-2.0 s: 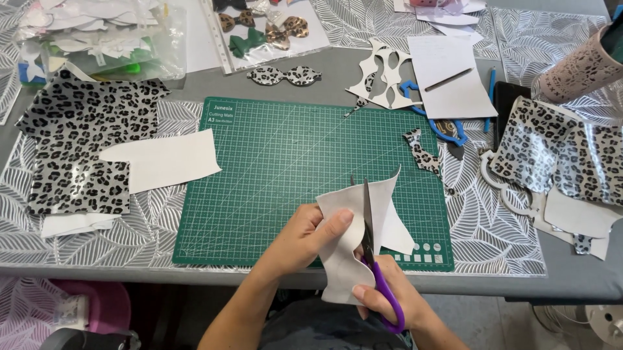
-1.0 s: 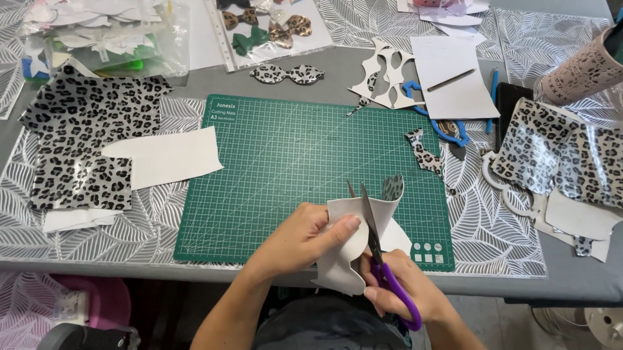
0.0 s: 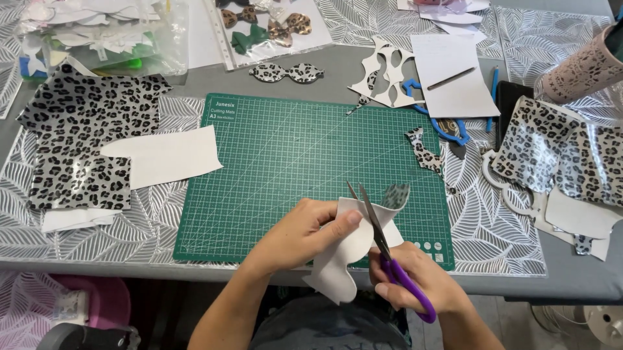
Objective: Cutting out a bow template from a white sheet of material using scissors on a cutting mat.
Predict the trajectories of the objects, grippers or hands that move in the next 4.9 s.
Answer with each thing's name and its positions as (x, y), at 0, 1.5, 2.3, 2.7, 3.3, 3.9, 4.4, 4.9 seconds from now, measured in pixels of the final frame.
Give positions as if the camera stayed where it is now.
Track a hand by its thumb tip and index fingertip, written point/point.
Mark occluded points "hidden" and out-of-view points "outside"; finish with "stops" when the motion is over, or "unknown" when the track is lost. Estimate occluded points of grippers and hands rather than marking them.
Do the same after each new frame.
purple-handled scissors: (384, 252) (378, 251) (379, 221) (398, 190) (406, 202) (375, 243) (377, 245) (379, 250)
white-backed leopard bow cutout: (350, 245) (361, 241) (344, 213) (337, 246) (330, 195) (329, 204) (329, 206) (340, 191)
left hand: (359, 220)/(325, 241) (368, 219)/(347, 249) (347, 194)/(356, 203) (351, 215)/(352, 227) (373, 193)/(361, 214) (356, 212)/(365, 215) (358, 214)/(370, 214) (362, 212)/(364, 216)
right hand: (372, 288)/(389, 288) (352, 276)/(350, 286) (357, 243)/(364, 250) (367, 213)/(368, 213) (378, 223)/(373, 229) (361, 273)/(359, 267) (359, 272)/(367, 273) (371, 284)/(369, 279)

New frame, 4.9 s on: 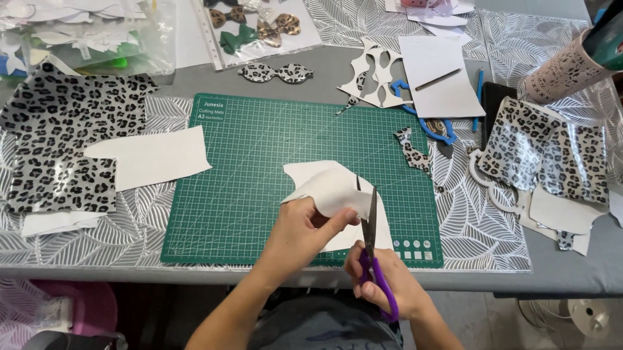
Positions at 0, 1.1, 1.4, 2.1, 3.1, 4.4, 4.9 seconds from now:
white-backed leopard bow cutout: (331, 192) (341, 196) (341, 195) (343, 197) (341, 200) (339, 199) (339, 190)
left hand: (353, 213)/(355, 217) (354, 223)/(339, 234) (354, 225)/(338, 235) (354, 220)/(334, 233) (359, 223)/(350, 230) (358, 219)/(337, 239) (354, 220)/(337, 192)
right hand: (362, 285)/(360, 280) (368, 296)/(371, 283) (366, 293)/(373, 284) (367, 293)/(377, 286) (364, 285)/(363, 281) (362, 284)/(369, 285) (363, 287)/(361, 277)

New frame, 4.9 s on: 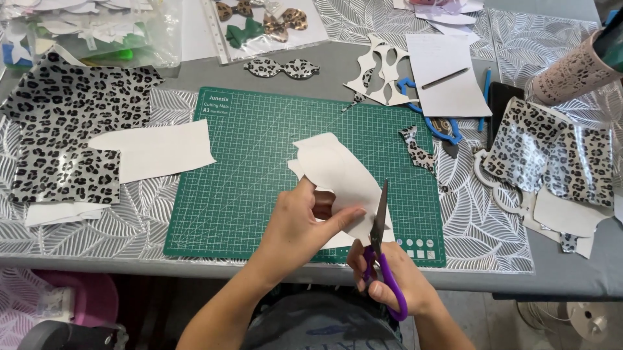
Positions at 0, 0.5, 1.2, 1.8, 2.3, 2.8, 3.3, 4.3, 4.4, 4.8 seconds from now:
white-backed leopard bow cutout: (346, 187) (348, 187) (359, 192) (360, 198) (365, 201) (363, 205) (366, 211) (368, 213) (370, 214) (365, 211)
left hand: (360, 217)/(343, 188) (363, 220)/(343, 196) (365, 219)/(351, 176) (358, 219)/(355, 174) (362, 221)/(360, 173) (357, 224)/(354, 173) (361, 232)/(363, 169) (363, 222)/(355, 171) (365, 220)/(354, 177) (361, 212)/(362, 206)
right hand: (369, 284)/(365, 274) (368, 280)/(372, 279) (370, 280)/(365, 274) (371, 288)/(376, 283) (371, 287)/(377, 279) (375, 292)/(383, 284) (377, 290)/(384, 282) (362, 280)/(369, 282) (359, 276)/(365, 280) (355, 272)/(363, 275)

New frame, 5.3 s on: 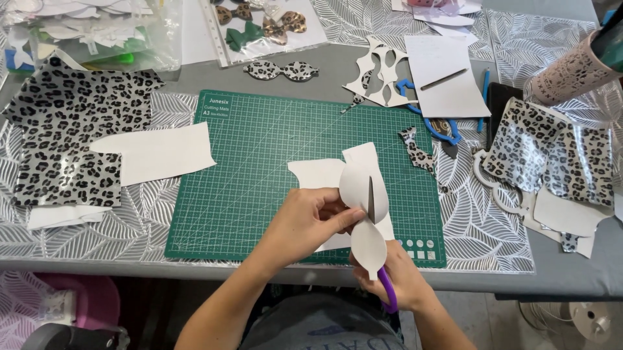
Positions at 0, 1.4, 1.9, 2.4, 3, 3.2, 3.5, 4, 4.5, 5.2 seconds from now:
white-backed leopard bow cutout: (367, 214) (376, 214) (376, 212) (372, 210) (369, 204) (373, 202) (370, 204) (372, 206) (373, 212) (364, 219)
left hand: (362, 216)/(362, 213) (372, 210)/(374, 207) (367, 208)/(370, 204) (371, 209)/(372, 210) (367, 193)/(369, 151) (364, 195)/(352, 164) (369, 202)/(367, 207) (371, 205)/(370, 214) (374, 206)/(372, 216) (367, 206)/(351, 224)
right hand: (354, 271)/(358, 271) (357, 269)/(362, 264) (358, 270)/(368, 271) (362, 269)/(367, 263) (358, 268)/(369, 271) (362, 263)/(371, 265) (358, 262)/(373, 268) (360, 263)/(371, 263) (359, 267)/(371, 260) (359, 270)/(362, 271)

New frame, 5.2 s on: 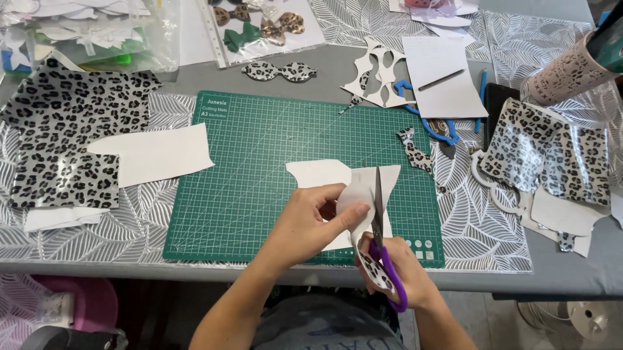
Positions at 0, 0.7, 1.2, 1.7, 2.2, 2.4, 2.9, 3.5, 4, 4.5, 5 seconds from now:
purple-handled scissors: (378, 239) (379, 242) (379, 241) (378, 241) (379, 241) (379, 241) (377, 239) (377, 236) (375, 230) (375, 228) (387, 211)
white-backed leopard bow cutout: (362, 219) (359, 226) (356, 229) (351, 233) (352, 233) (353, 232) (365, 233) (364, 234) (337, 212) (333, 202) (304, 197)
curved leopard-print offcut: hidden hidden hidden hidden hidden hidden hidden hidden (389, 199) (356, 196) (356, 196)
left hand: (365, 206)/(349, 224) (364, 206)/(350, 224) (367, 208)/(367, 218) (363, 211)/(360, 222) (364, 212)/(361, 224) (365, 208)/(363, 214) (371, 204)/(371, 213) (371, 205)/(372, 215) (359, 195)/(359, 198) (359, 198)/(361, 200) (327, 161)/(328, 168)
right hand: (358, 270)/(361, 271) (376, 288)/(373, 268) (364, 274)/(364, 264) (370, 274)/(378, 266) (374, 274)/(383, 268) (374, 274)/(381, 269) (355, 267)/(358, 273) (360, 261)/(360, 267) (359, 260)/(373, 260) (359, 258)/(373, 259) (365, 233)/(380, 241)

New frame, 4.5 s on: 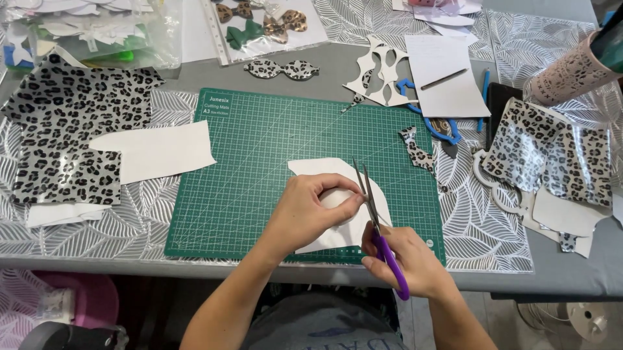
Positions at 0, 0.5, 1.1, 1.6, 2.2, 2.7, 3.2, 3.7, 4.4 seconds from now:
purple-handled scissors: (377, 228) (388, 211) (414, 212) (374, 196) (405, 92) (404, 140) (413, 149) (405, 151) (421, 149)
white-backed leopard bow cutout: (336, 202) (306, 197) (275, 105) stops
large irregular white sheet: (346, 222) (346, 222) (346, 222) (346, 222) (343, 204) (351, 174) (350, 172) (338, 158) (350, 193)
curved leopard-print offcut: (384, 220) (384, 220) (384, 220) (351, 193) (384, 71) (374, 68) stops
left hand: (361, 199)/(363, 200) (329, 161)/(330, 168) (309, 144)/(299, 106) (311, 145)/(298, 112) (325, 190)/(316, 168) (329, 177)/(328, 156) (326, 180)/(317, 146) (306, 160)/(302, 134) (324, 184)/(337, 160)
right hand: (361, 259)/(375, 259) (366, 233)/(381, 241) (388, 227)/(399, 238) (369, 209)/(370, 191) (376, 117)/(389, 113) (379, 172)/(392, 166) (386, 181)/(397, 173) (380, 181)/(389, 174) (386, 172)/(400, 168)

